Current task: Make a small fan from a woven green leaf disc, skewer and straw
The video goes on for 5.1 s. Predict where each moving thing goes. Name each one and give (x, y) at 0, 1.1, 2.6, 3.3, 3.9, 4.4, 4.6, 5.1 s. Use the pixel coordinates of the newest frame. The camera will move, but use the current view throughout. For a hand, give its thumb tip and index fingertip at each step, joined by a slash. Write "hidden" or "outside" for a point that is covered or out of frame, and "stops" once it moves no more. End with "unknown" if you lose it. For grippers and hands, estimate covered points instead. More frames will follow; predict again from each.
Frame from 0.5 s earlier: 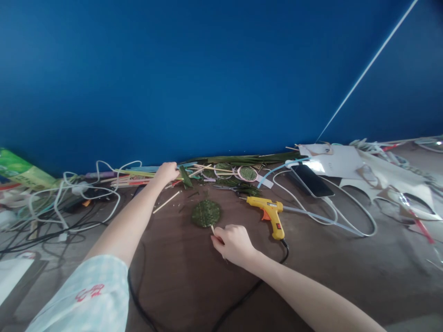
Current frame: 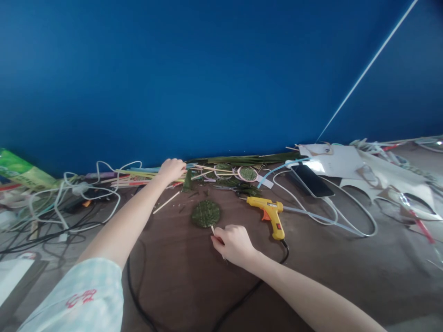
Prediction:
light blue bendy straw strip: hidden hidden hidden (188, 167) (195, 154) (210, 186) (204, 190) (197, 195)
right hand: (216, 237)/(221, 241) (216, 238)/(222, 242) (216, 238)/(221, 242) (216, 238)/(220, 241) (216, 238)/(221, 241) (216, 237)/(220, 240) (217, 237)/(221, 241) (228, 232)/(234, 240)

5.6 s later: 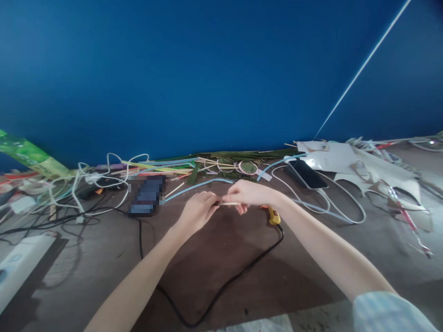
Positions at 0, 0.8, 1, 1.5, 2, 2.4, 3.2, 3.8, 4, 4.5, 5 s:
woven green leaf disc with skewer handle: (216, 201) (212, 199) (212, 199) (209, 199) (206, 198) (205, 200) (206, 204) stops
yellow hot glue gun: (271, 211) (266, 198) (268, 197) (265, 184) (240, 167) (234, 173) (234, 181) stops
left hand: (219, 206)/(219, 206) (208, 197)/(209, 195) (208, 197)/(209, 195) (204, 196)/(208, 192) (203, 197)/(204, 193) (201, 199)/(204, 196) (203, 202)/(201, 200) stops
right hand: (230, 201)/(238, 209) (268, 210)/(276, 213) (272, 212)/(278, 213) (263, 198)/(271, 191) (238, 184)/(236, 178) (232, 182)/(232, 185) (231, 189)/(234, 188) (230, 191)/(234, 190) (230, 191)/(234, 190) (231, 190)/(237, 190) (233, 190)/(239, 189)

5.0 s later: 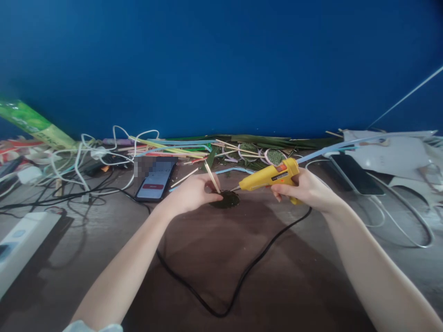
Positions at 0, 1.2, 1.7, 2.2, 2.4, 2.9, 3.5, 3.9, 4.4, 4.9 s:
woven green leaf disc with skewer handle: (226, 199) (224, 198) (223, 199) (222, 199) (220, 197) (205, 182) (218, 201) (227, 216) (233, 224) (233, 219)
yellow hot glue gun: (276, 175) (280, 176) (279, 178) (278, 179) (279, 183) (277, 192) (275, 194) (268, 194) stops
light blue bendy straw strip: (222, 172) (222, 172) (222, 172) (222, 172) (222, 172) (222, 172) (222, 172) (222, 172) (205, 176) (254, 118)
left hand: (222, 198)/(217, 194) (218, 198)/(212, 193) (217, 198)/(211, 193) (217, 197)/(211, 193) (216, 195)/(210, 191) (200, 179)/(192, 174) (213, 196)/(208, 192) (224, 211)/(221, 207) (230, 222)/(226, 218) (227, 213)/(226, 211)
right hand: (269, 187)/(275, 186) (271, 188)/(277, 187) (272, 189)/(276, 187) (271, 190)/(274, 186) (271, 193)/(274, 190) (271, 190)/(266, 199) (270, 195)/(281, 208) (263, 182)/(277, 193) (205, 176)/(204, 177) (241, 121)/(231, 125)

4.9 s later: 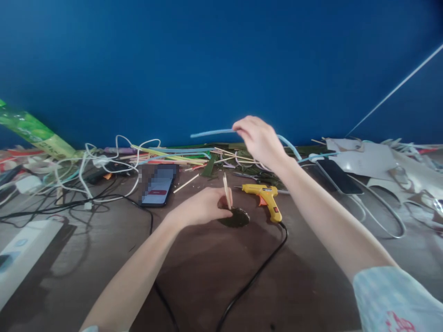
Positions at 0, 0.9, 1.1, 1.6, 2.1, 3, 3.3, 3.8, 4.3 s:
woven green leaf disc with skewer handle: (235, 218) (225, 192) (227, 193) (228, 196) stops
light blue bendy straw strip: (253, 131) (269, 165) (271, 168) (271, 169) (273, 169) (276, 173) (276, 174) stops
left hand: (230, 213)/(229, 210) (217, 187)/(216, 175) (218, 189)/(219, 176) (219, 191)/(218, 179) (221, 192)/(219, 179) (224, 190)/(222, 178) (225, 189)/(222, 178) (225, 185)/(213, 144) (222, 187)/(226, 179)
right hand: (240, 132)/(231, 135) (273, 173)/(269, 182) (270, 176)/(266, 183) (270, 178)/(267, 185) (269, 179)/(268, 187) (270, 181)/(270, 189) (270, 182)/(270, 189) (272, 183)/(272, 191) (274, 183)/(273, 190)

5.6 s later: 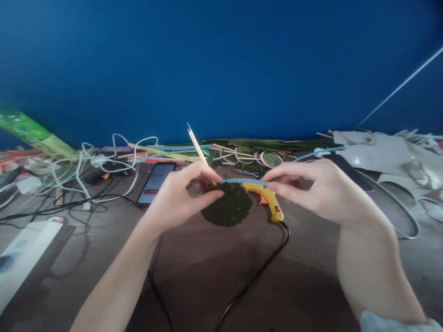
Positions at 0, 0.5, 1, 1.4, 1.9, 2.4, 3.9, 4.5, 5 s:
woven green leaf disc with skewer handle: (227, 205) (228, 205) (229, 204) (229, 202) (228, 199) (228, 193) (232, 187) stops
light blue bendy straw strip: (271, 185) (271, 189) (267, 193) (266, 193) (265, 195) (272, 193) (271, 188) (273, 193) (274, 193)
left hand: (218, 192)/(218, 185) (219, 191)/(218, 183) (220, 188)/(214, 181) (220, 185)/(211, 179) (218, 184)/(209, 177) (217, 180)/(206, 172) (218, 179)/(212, 174) stops
right hand: (269, 186)/(265, 187) (271, 190)/(255, 185) (268, 192)/(255, 189) (266, 194)/(252, 190) (263, 194)/(251, 188) (251, 196)/(249, 182) (252, 189)/(250, 179) (251, 190)/(244, 182) (251, 190)/(245, 182)

